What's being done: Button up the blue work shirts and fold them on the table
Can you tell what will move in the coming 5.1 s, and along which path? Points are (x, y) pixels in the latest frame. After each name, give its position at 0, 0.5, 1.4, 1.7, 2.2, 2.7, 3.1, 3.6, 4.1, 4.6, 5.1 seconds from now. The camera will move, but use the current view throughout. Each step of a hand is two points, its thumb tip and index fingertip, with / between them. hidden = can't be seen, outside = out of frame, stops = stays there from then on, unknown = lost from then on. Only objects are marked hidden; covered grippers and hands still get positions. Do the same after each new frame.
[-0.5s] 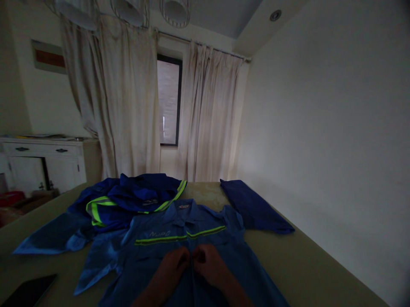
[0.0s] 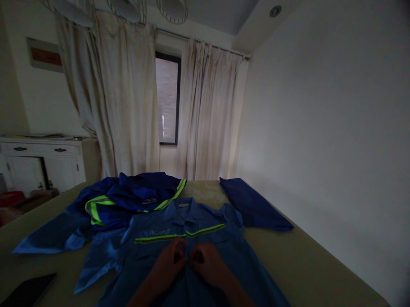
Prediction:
left hand: (187, 258)/(188, 247) (187, 254)/(186, 252) (182, 267)/(183, 267) (182, 268)/(185, 266) (184, 266)/(185, 273) (183, 265)/(184, 267) (186, 262)/(187, 261) stops
right hand: (194, 264)/(190, 262) (194, 268)/(189, 262) (192, 263)/(187, 263) (193, 267)/(188, 265) (193, 265)/(188, 263) (192, 260)/(189, 261) (193, 257)/(190, 257) stops

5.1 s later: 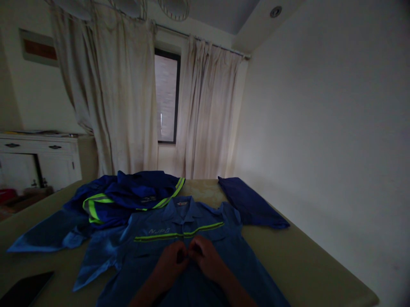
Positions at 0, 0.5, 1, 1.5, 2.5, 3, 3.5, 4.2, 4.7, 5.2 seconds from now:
blue short-sleeved work shirt with green stripe: (188, 267) (187, 266) (185, 247) (188, 250) (187, 252) stops
left hand: (186, 259)/(185, 259) (185, 249)/(182, 239) (180, 233)/(176, 220) (178, 240)/(182, 240) (188, 285)/(194, 279) (185, 285)/(187, 283) (186, 281)/(186, 283) (192, 288)/(190, 284) (192, 285)/(192, 281) (189, 285)/(190, 281)
right hand: (192, 254)/(189, 254) (191, 245)/(190, 233) (188, 229)/(189, 221) (203, 280)/(198, 273) (201, 280)/(200, 285) (198, 285)/(196, 284) (197, 286)/(195, 284) (200, 281)/(197, 280) (201, 280)/(197, 279) (194, 275)/(195, 280)

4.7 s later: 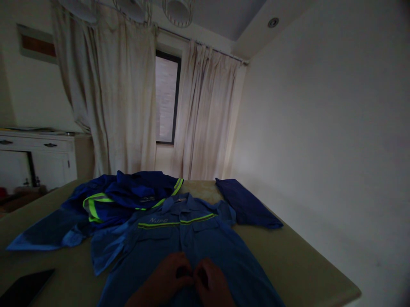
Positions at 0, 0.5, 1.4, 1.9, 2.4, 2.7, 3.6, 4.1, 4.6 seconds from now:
blue short-sleeved work shirt with green stripe: (185, 249) (185, 251) (186, 251) (190, 248) (188, 248) (188, 253) (189, 258) stops
left hand: (191, 281)/(190, 278) (188, 281)/(188, 278) (194, 280)/(188, 279) (189, 251)/(186, 233) (195, 302)/(196, 298) outside outside outside outside
right hand: (198, 277)/(195, 276) (193, 271)/(193, 277) (195, 268)/(195, 273) unknown

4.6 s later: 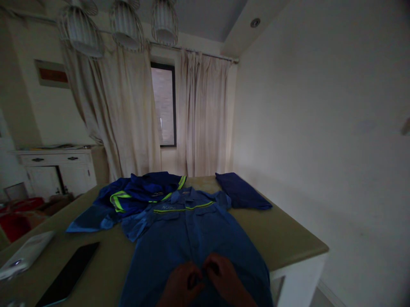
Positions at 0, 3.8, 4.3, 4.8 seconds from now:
blue short-sleeved work shirt with green stripe: (190, 232) hidden (190, 238) (189, 243)

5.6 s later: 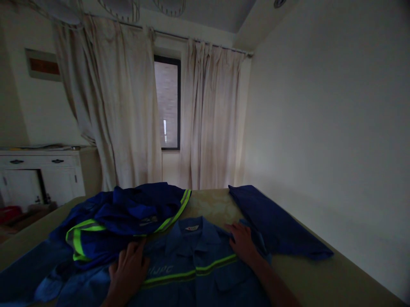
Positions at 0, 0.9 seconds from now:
blue short-sleeved work shirt with green stripe: (195, 292) outside
left hand: (142, 254)/(145, 240) (158, 268)/(166, 255)
right hand: (233, 239)/(223, 226) (239, 248)/(230, 241)

